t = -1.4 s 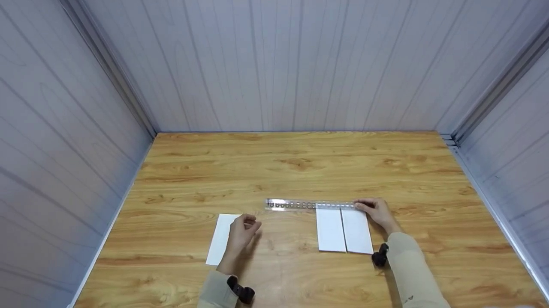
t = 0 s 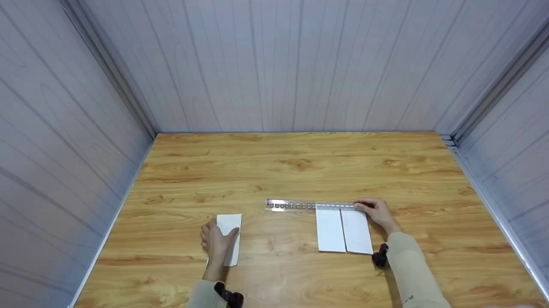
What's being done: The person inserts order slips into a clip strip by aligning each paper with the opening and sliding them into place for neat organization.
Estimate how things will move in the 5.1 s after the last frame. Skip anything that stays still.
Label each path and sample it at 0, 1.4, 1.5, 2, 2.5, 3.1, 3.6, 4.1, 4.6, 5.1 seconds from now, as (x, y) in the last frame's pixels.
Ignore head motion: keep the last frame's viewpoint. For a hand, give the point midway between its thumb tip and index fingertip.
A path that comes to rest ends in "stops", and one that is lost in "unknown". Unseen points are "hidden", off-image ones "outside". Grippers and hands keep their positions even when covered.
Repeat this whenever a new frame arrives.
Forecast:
white paper order slip: (226, 240) (226, 239) (226, 239) (226, 238) (230, 237) (236, 236) (245, 236) (257, 235) (266, 233) (270, 231)
left hand: (223, 223) (223, 226) (222, 226) (223, 225) (224, 224) (230, 221) (239, 220) (251, 220) (260, 219) (262, 218)

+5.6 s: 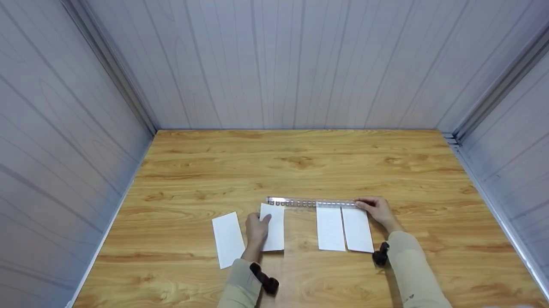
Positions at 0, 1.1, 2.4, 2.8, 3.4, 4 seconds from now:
white paper order slip: (272, 228) (273, 225) (277, 221) (278, 220) (280, 220) (283, 220)
left hand: (264, 215) (266, 215) (270, 209) (269, 208) (273, 209) (275, 209)

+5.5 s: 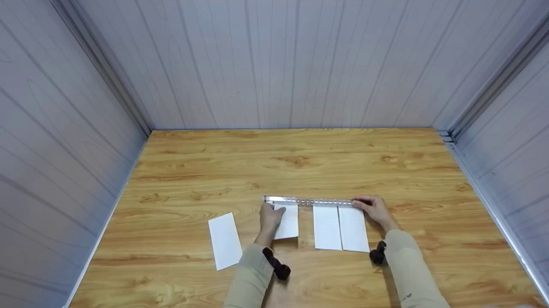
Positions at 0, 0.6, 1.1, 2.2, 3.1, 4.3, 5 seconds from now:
white paper order slip: (286, 220) (288, 220) (290, 219) (295, 219) (298, 219) stops
left hand: (277, 207) (278, 204) (281, 205) (285, 205) (288, 205) stops

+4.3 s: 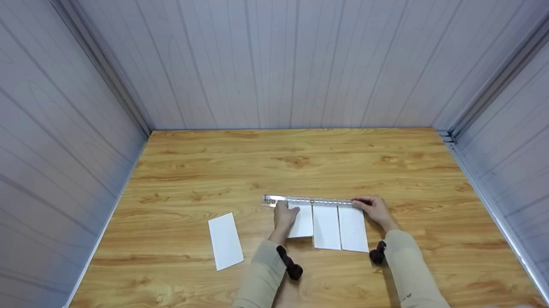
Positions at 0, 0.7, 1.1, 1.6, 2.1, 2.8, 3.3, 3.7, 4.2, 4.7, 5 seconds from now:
left hand: (291, 206) (288, 208) (284, 211) (269, 213) (253, 217) (226, 223) (217, 229) stops

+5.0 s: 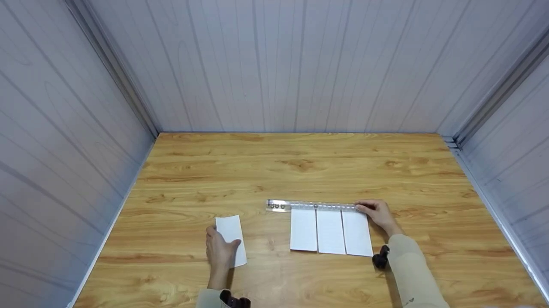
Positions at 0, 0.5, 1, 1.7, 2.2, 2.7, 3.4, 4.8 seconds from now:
white paper order slip: (231, 241) (232, 240) (235, 236) (245, 234) (253, 231) (259, 232) (266, 230) (272, 224)
left hand: (224, 233) (224, 232) (228, 229) (236, 224) (247, 222) (253, 222) (261, 222) (265, 218)

